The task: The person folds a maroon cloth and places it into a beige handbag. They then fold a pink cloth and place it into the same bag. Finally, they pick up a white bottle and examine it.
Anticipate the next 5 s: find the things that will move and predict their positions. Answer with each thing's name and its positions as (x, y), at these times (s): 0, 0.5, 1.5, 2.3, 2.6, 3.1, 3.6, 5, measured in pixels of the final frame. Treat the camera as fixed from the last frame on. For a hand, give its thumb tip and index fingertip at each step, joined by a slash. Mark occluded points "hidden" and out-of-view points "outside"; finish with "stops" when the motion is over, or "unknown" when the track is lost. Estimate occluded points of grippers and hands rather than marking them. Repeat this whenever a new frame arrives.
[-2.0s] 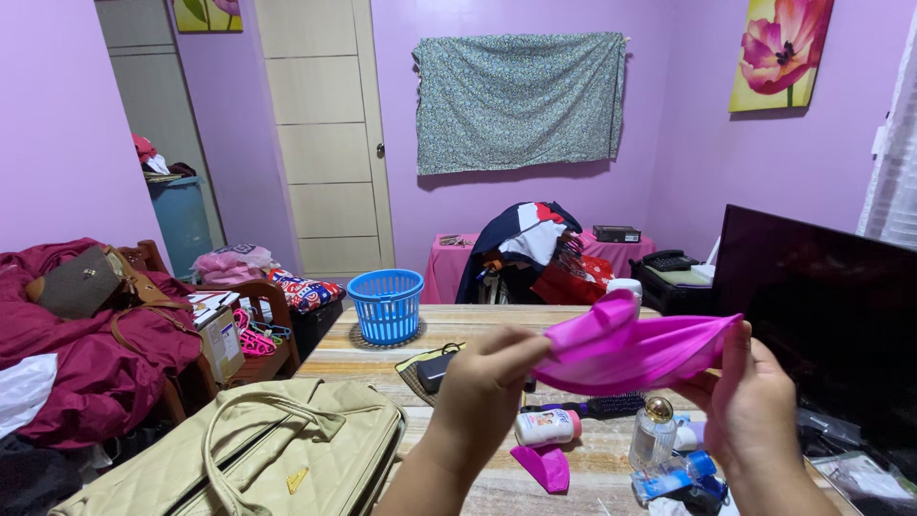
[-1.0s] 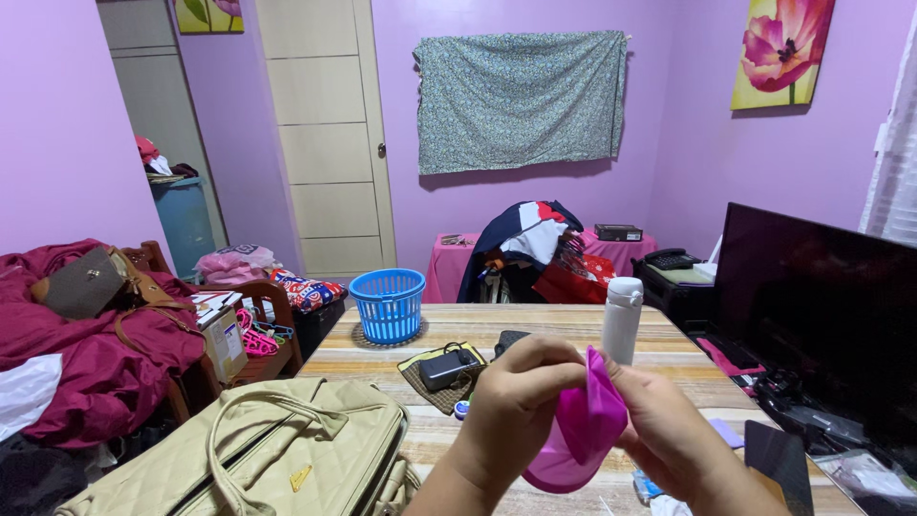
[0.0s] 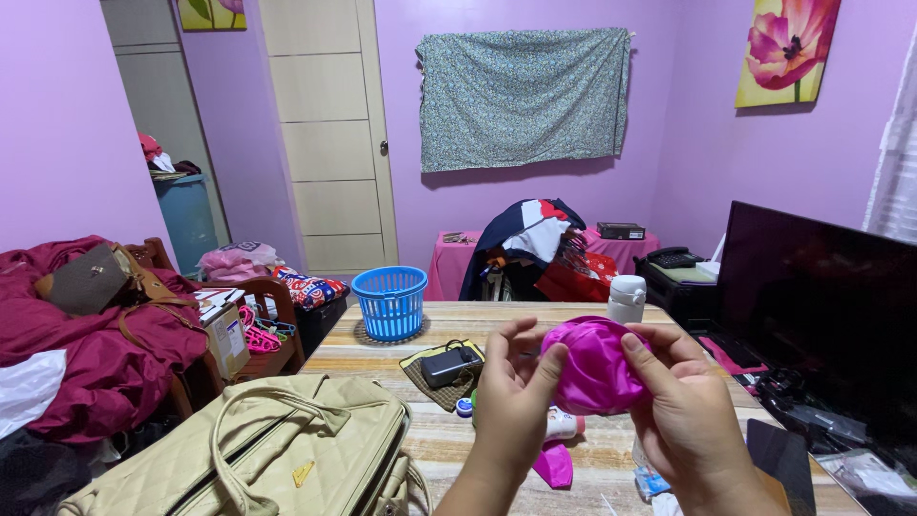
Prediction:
pink collapsible round cloth fan: (595, 365) (596, 379) (592, 404) (590, 403) (588, 413) (586, 407) (590, 411) (621, 421)
left hand: (558, 344)/(553, 332) (553, 349)/(564, 364) (559, 359)/(575, 368) (576, 364)/(567, 384) (534, 358)/(573, 377) (534, 360)/(567, 371) (550, 380)/(573, 370) (566, 442)/(555, 419)
right hand: (637, 340)/(629, 328) (621, 347)/(606, 335) (573, 361)/(599, 378) (603, 359)/(599, 368) (618, 353)/(601, 370) (619, 351)/(590, 370) (626, 359)/(602, 366) (636, 417)/(642, 389)

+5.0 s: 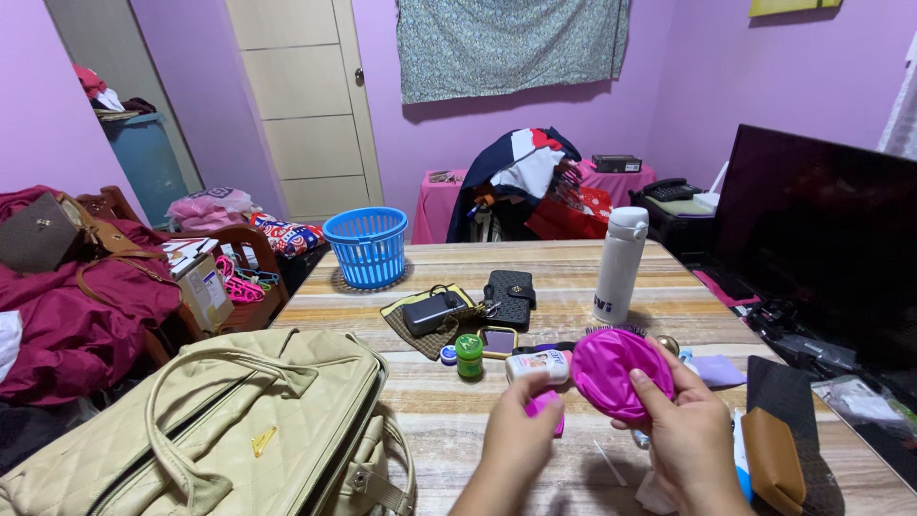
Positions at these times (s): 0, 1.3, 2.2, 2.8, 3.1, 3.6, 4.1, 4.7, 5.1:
pink collapsible round cloth fan: (620, 374) (597, 398) (589, 405) (593, 403) (575, 418) (576, 429) (574, 416) (573, 417) (577, 409)
small pink fabric pouch: (546, 411) (527, 379) (541, 386) (537, 387) (535, 390) (543, 381) (535, 384) (532, 366) (539, 358)
left hand: (558, 400)/(546, 374) (538, 409)/(531, 412) (536, 399)/(534, 401) (543, 411)/(528, 394) (540, 412)/(530, 402) (534, 401)/(527, 386) (533, 400)/(538, 390) (544, 415)/(540, 380) (559, 412)/(551, 382)
right hand: (638, 370)/(645, 338) (610, 395)/(615, 370) (602, 402)/(603, 378) (602, 401)/(600, 372) (586, 396)/(566, 385) (583, 415)/(564, 401) (580, 411)/(569, 393) (582, 416)/(565, 391) (575, 417)/(572, 384)

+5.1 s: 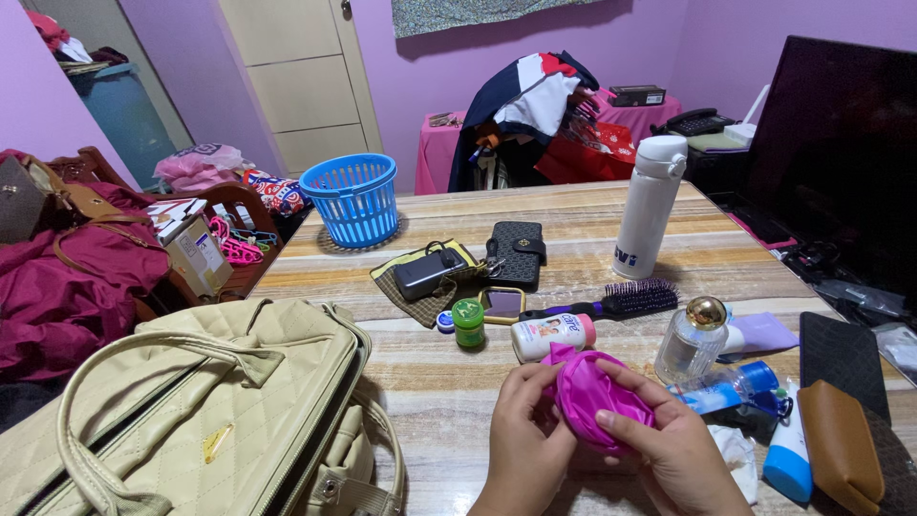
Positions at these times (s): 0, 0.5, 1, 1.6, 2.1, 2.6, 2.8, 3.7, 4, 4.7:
pink collapsible round cloth fan: (603, 401) (611, 402) (613, 407) (616, 394) (604, 410) (594, 413) (592, 414) (575, 422) (577, 422) (585, 418)
small pink fabric pouch: (556, 367) (567, 362) (559, 369) (561, 388) (571, 378) (564, 370) (560, 370) (529, 374) (534, 369) (543, 377)
left hand: (581, 411)/(571, 372) (577, 410)/(575, 365) (567, 415)/(573, 368) (561, 417)/(560, 371) (572, 424)/(579, 366) (551, 387)/(562, 362) (549, 385)/(553, 358) (537, 380)/(554, 367) (527, 375)/(560, 365) (551, 388)/(574, 380)
right hand: (601, 414)/(595, 369) (607, 415)/(604, 372) (606, 416)/(604, 378) (626, 410)/(620, 365) (619, 427)/(591, 384) (604, 424)/(600, 360) (604, 425)/(594, 363) (549, 467)/(586, 356) (558, 460)/(581, 359) (553, 456)/(584, 361)

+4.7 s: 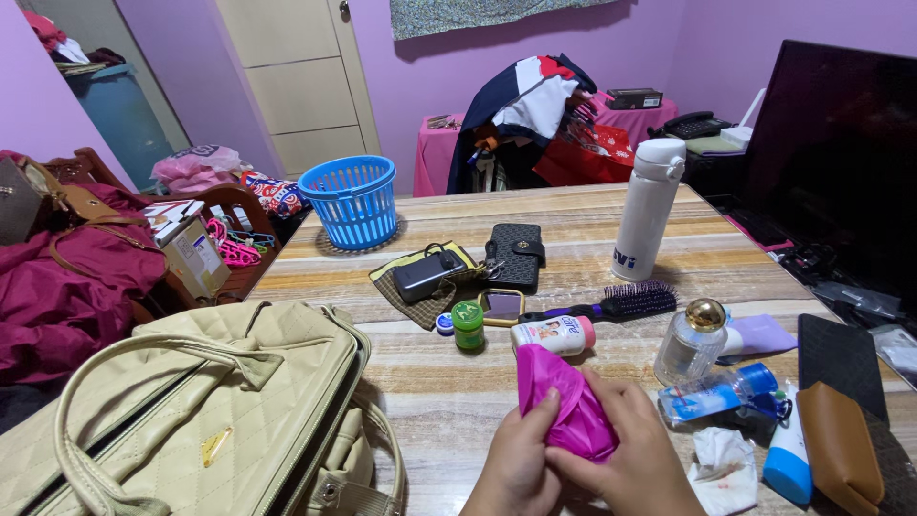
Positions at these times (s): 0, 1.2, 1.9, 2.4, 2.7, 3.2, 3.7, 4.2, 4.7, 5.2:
pink collapsible round cloth fan: (585, 421) (556, 411) (575, 409) (565, 414) (566, 410) (569, 413) hidden hidden hidden hidden
small pink fabric pouch: (543, 380) (511, 380) (532, 379) (531, 383) (532, 387) (543, 385) (549, 396) (576, 373) (577, 376) (574, 387)
left hand: (550, 391)/(574, 384) (521, 379)/(551, 356) (541, 383)/(568, 364) (539, 389)/(561, 377) (544, 392)/(569, 382) (549, 394)/(576, 386) (564, 401)/(580, 388) (575, 409)/(585, 401) (574, 405)/(578, 419) (554, 399)/(562, 412)
right hand: (553, 460)/(584, 364) (551, 458)/(567, 383) (559, 444)/(584, 393) (575, 451)/(576, 411) (573, 440)/(580, 410) (561, 436)/(581, 422) (591, 418)/(583, 398) (590, 416)/(591, 403) (597, 410)/(596, 397) (590, 418)/(589, 401)

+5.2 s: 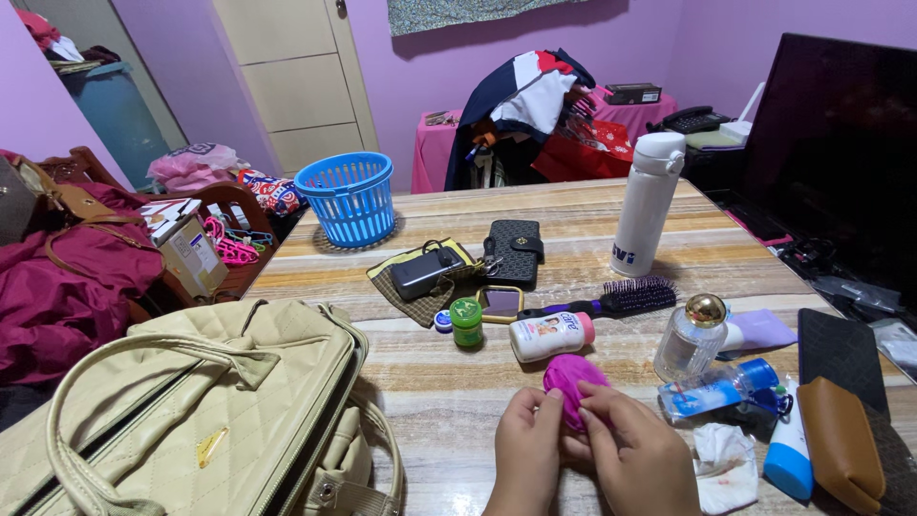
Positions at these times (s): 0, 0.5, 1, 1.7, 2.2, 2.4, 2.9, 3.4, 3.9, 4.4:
small pink fabric pouch: (575, 386) (584, 394) (599, 408) (603, 405) (590, 418) (587, 426) (586, 436) (591, 458) (567, 439) (466, 363)
left hand: (555, 398)/(563, 411) (543, 390)/(557, 403) (560, 394)/(560, 400) (584, 400)/(569, 388) (554, 389)/(558, 380) (567, 398)/(551, 390) (554, 384)/(569, 409) (567, 397)/(568, 405) (515, 434)/(503, 405) (346, 384)/(342, 372)
right hand: (591, 416)/(590, 399) (579, 424)/(580, 408) (604, 402)/(611, 353) (600, 404)/(618, 362) (621, 394)/(598, 387) (596, 408)/(587, 408) (612, 395)/(583, 407) (603, 410)/(589, 412) (587, 419)/(584, 398) (487, 361)/(488, 300)

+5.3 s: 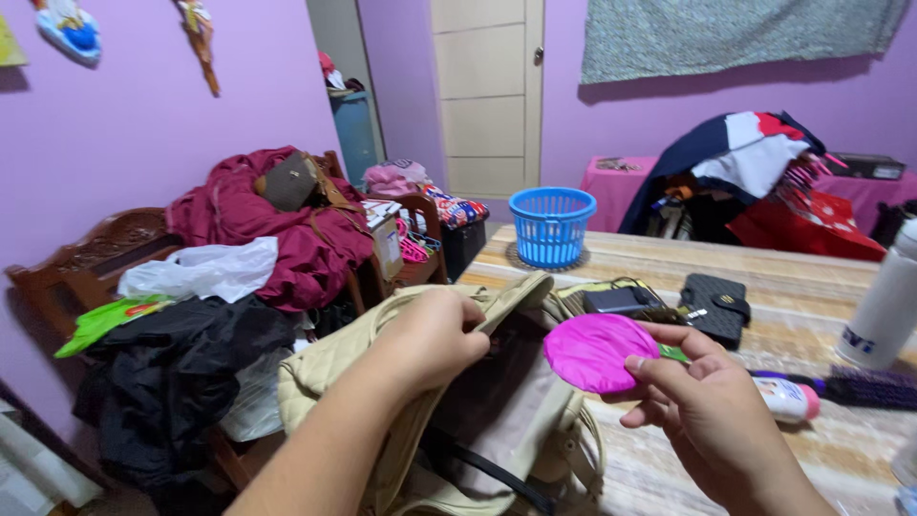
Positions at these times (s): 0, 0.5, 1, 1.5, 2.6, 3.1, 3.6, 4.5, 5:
small pink fabric pouch: (600, 353) (491, 350) (441, 365) (428, 373) hidden hidden hidden hidden hidden
beige quilted handbag: (437, 401) (450, 390) (458, 393) (462, 393) (445, 404) (442, 395) (424, 374) stops
left hand: (476, 344)/(477, 334) (441, 302)/(444, 294) (441, 303)/(447, 296) (447, 305)/(453, 303) (466, 329)/(468, 327) (584, 376)/(573, 351) (753, 370)/(724, 294) (798, 482)/(765, 391) (796, 484)/(757, 391)
right hand: (639, 360)/(629, 334) (519, 344)/(521, 337) (452, 368)/(471, 363) (436, 380)/(442, 362) (477, 388)/(476, 372) (621, 356)/(613, 347) (765, 360)/(764, 341) (813, 480)/(885, 423) (797, 481)/(896, 429)

